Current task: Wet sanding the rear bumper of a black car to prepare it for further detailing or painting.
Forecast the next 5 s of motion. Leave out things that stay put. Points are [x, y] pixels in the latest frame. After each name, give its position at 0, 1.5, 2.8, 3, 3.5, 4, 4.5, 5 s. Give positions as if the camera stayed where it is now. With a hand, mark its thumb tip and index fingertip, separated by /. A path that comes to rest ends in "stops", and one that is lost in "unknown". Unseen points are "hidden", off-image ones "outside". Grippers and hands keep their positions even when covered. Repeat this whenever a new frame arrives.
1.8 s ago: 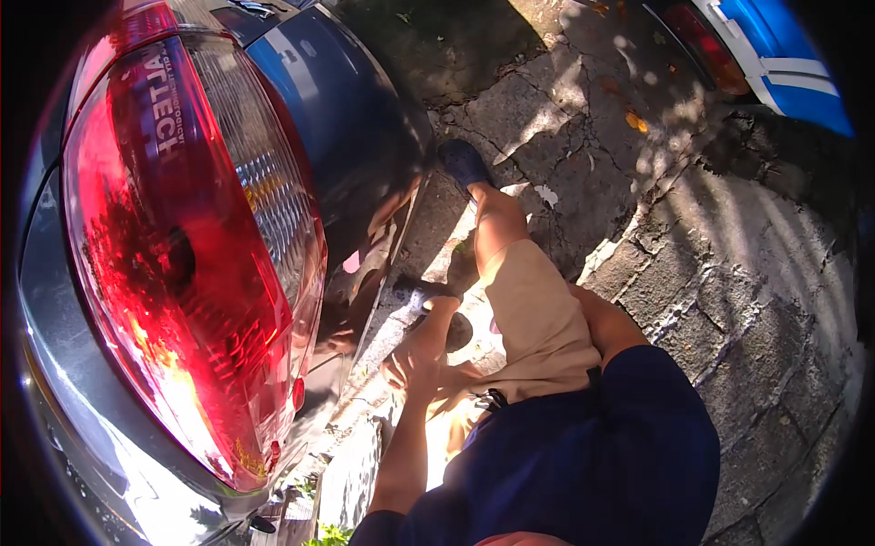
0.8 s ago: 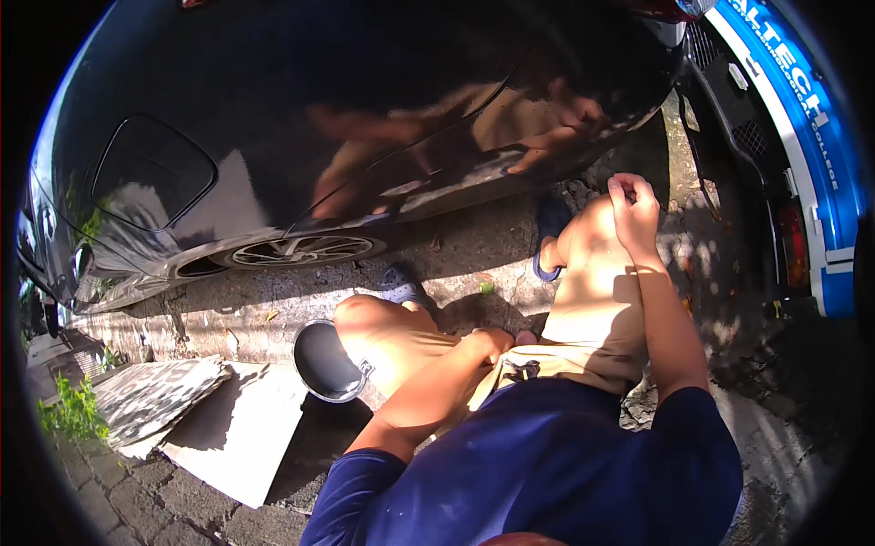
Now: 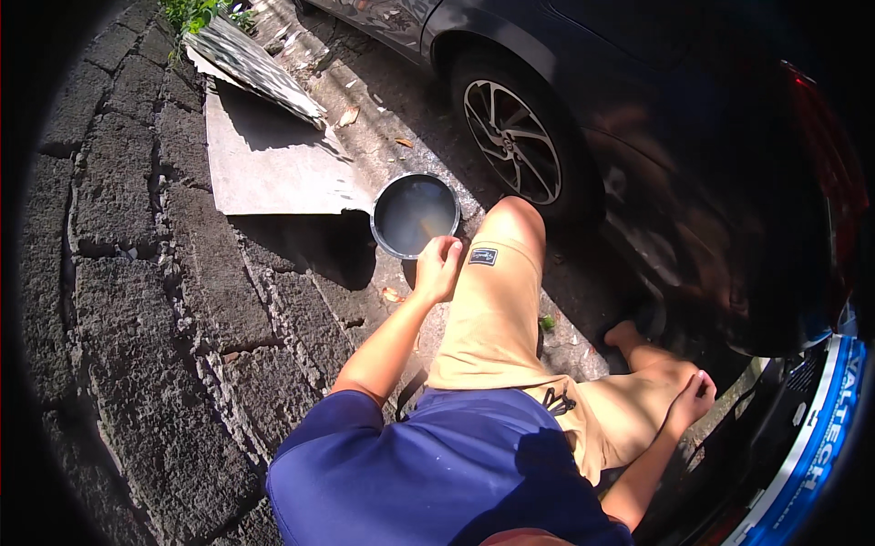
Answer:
folded gray sandpaper sheet: hidden [423, 142] [596, 279] [595, 286] [748, 213] [741, 114] [734, 85] [761, 154]
left hand: [460, 247]/[455, 239] [415, 144]/[411, 132] [560, 324]/[564, 324] [563, 310]/[565, 319] [589, 358]/[588, 344] [527, 403]/[530, 402] [517, 406]/[522, 400] [572, 286]/[571, 272]
right hand: [701, 370]/[699, 372] [669, 328]/[672, 327] [595, 278]/[596, 263] [596, 282]/[599, 271] [723, 236]/[749, 199] [719, 157]/[733, 106] [712, 128]/[724, 75] [732, 191]/[752, 139]

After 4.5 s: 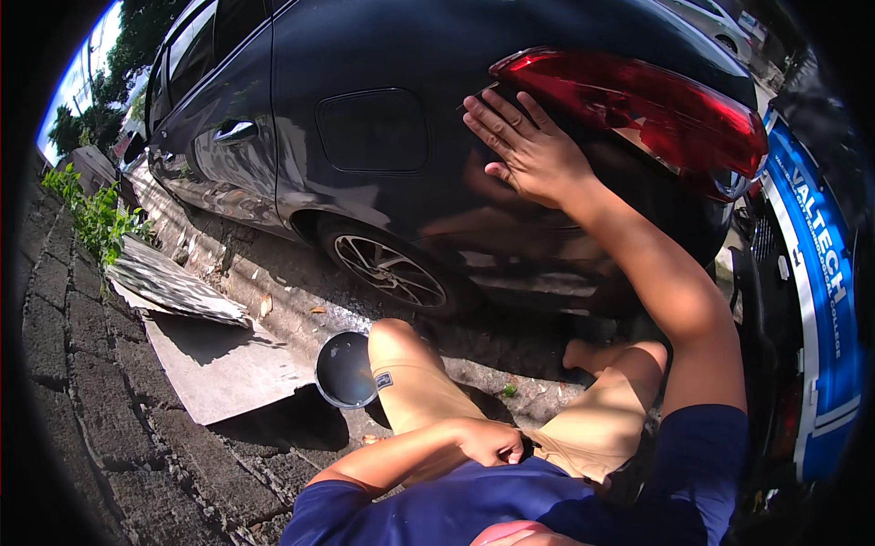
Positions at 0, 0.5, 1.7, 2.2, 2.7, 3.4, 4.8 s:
folded gray sandpaper sheet: [489, 117] [547, 149] [556, 159] [589, 170] [536, 134] [562, 168] [513, 132]
left hand: [502, 472]/[506, 465] [497, 354]/[492, 344] [493, 347]/[489, 332] [514, 349]/[511, 337] [522, 345]/[522, 329] stops
right hand: [495, 169]/[476, 118] [546, 200]/[531, 146] [564, 199]/[538, 157] [599, 208]/[569, 165] [561, 185]/[528, 137] [579, 209]/[544, 156] [571, 193]/[518, 125]

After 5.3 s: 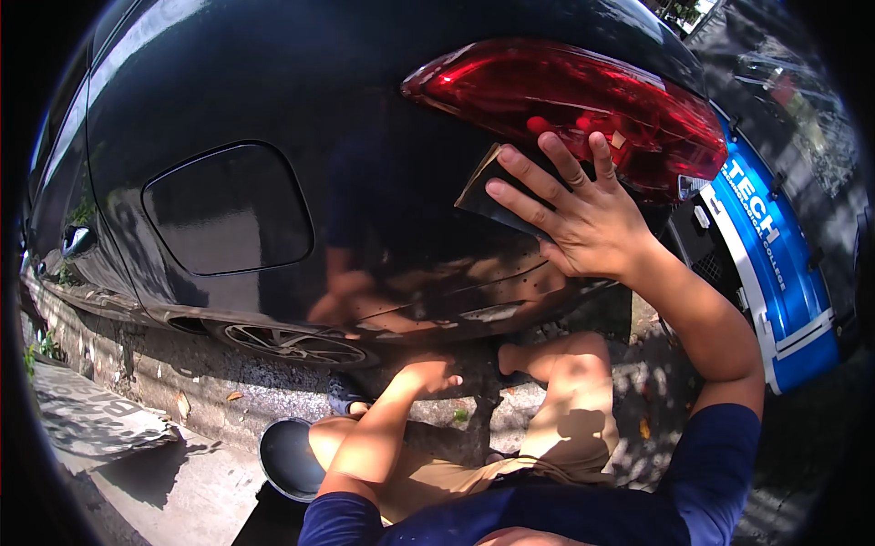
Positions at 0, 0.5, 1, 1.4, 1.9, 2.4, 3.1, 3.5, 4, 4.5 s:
folded gray sandpaper sheet: [489, 191] [404, 171] [423, 174] [424, 181] [480, 199] [392, 170] [453, 395] [501, 362] [468, 231] [462, 197]
left hand: [461, 380]/[450, 359] [461, 377]/[450, 356] [457, 377]/[443, 357] [453, 378]/[441, 358] [466, 368]/[456, 347] [458, 363]/[452, 346] [532, 244]/[522, 176] [456, 228]/[428, 163] [416, 234]/[362, 174] [427, 240]/[375, 174]
right hand: [538, 238]/[486, 183] [471, 226]/[420, 152] [480, 227]/[426, 149] [478, 229]/[425, 157] [520, 238]/[469, 169] [471, 221]/[416, 154] [487, 399]/[462, 386] [532, 373]/[533, 361] [524, 263]/[509, 226] [522, 252]/[512, 199]

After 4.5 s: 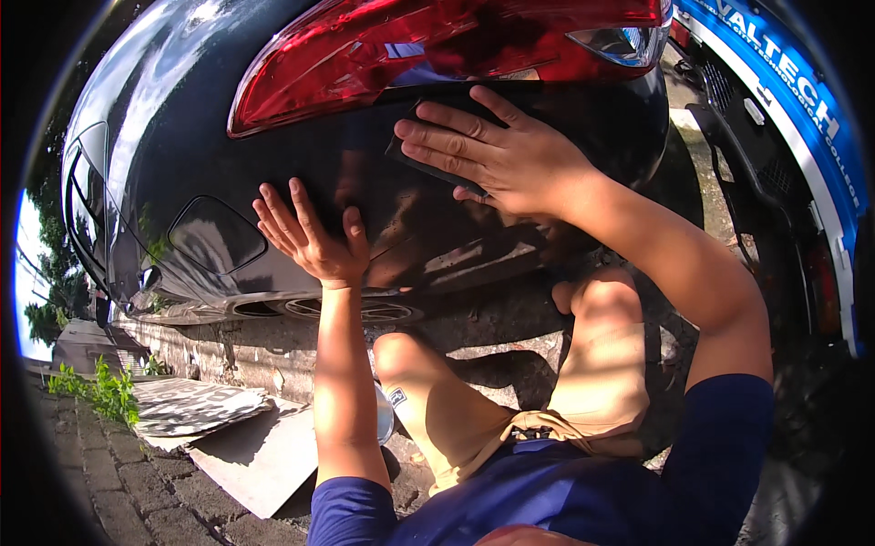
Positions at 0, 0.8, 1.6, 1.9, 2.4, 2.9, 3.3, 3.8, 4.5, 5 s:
folded gray sandpaper sheet: [427, 147] [493, 274] [414, 354] [363, 405] [363, 405] [363, 405] [363, 405] [363, 405] [363, 405] hidden
folded gray sandpaper sheet: hidden hidden hidden hidden hidden [389, 397] [350, 398] [366, 401] [350, 323] [470, 121]
left hand: [356, 206]/[292, 174] [433, 290]/[432, 269] [391, 375]/[390, 371] [374, 421]/[361, 433] [415, 386]/[414, 384] [392, 398]/[382, 404] [355, 401]/[341, 410] [364, 405]/[360, 406] [353, 345]/[339, 338] [502, 363]/[499, 357]
right hand: [470, 188]/[415, 144] [473, 281]/[476, 233] [433, 379]/[412, 339] [468, 339]/[458, 315] [554, 336]/[547, 320] [533, 335]/[526, 323] [503, 333]/[494, 320] [518, 337]/[510, 323] [359, 346]/[358, 305] [492, 162]/[458, 131]

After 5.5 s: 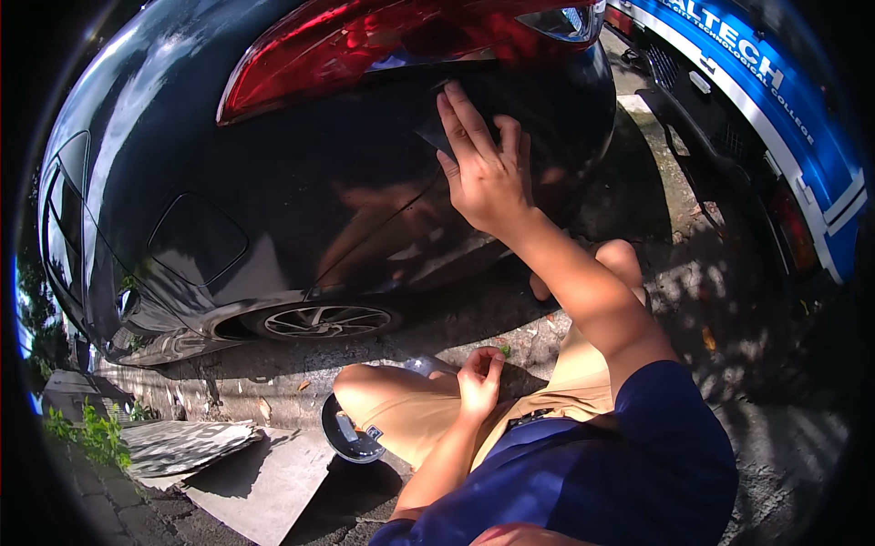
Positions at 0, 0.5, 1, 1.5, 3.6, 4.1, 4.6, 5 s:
folded gray sandpaper sheet: [446, 123] [425, 133] [432, 132] [404, 123] [332, 145] [454, 296] [507, 182] [473, 126]
left hand: [497, 353]/[495, 351] [286, 200]/[239, 183] [290, 204]/[243, 184] [289, 205]/[243, 186] [292, 214]/[244, 195] [392, 178]/[348, 125] [356, 163]/[358, 106] [278, 138]/[215, 98]
right hand: [444, 166]/[438, 113] [422, 167]/[433, 111] [442, 167]/[431, 118] [451, 130]/[394, 111] [372, 150]/[314, 130] [450, 303]/[444, 278] [498, 174]/[516, 150] [450, 101]/[473, 107]

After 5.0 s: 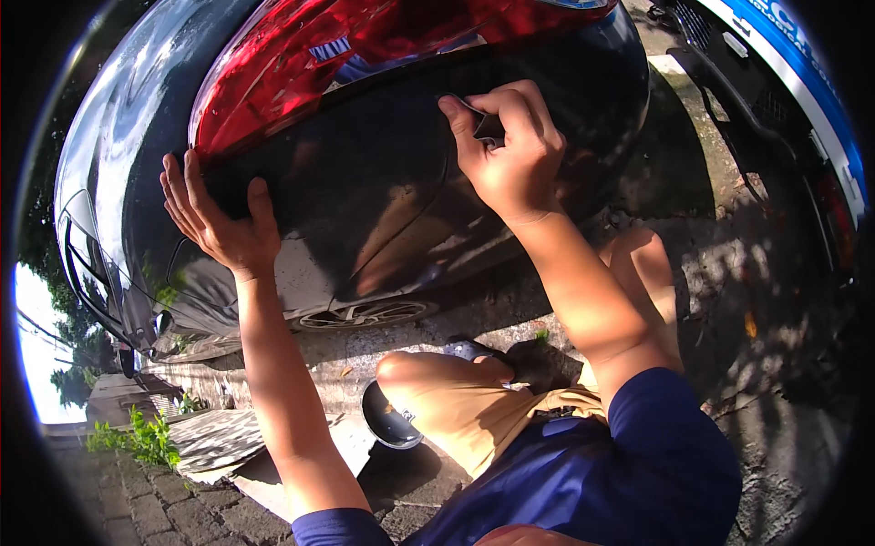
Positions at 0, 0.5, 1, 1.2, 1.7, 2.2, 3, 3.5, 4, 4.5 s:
folded gray sandpaper sheet: [480, 120] [475, 147] [474, 101] [473, 101] [461, 161] [459, 168] [453, 100] [465, 153] [391, 131] [472, 118]
right hand: [448, 93]/[476, 97] [440, 115]/[468, 124] [440, 97]/[464, 94] [438, 102]/[465, 102] [439, 146]/[459, 144] [438, 144]/[458, 135] [426, 110]/[452, 99] [436, 139]/[462, 142] [389, 104]/[420, 106] [419, 108]/[444, 101]

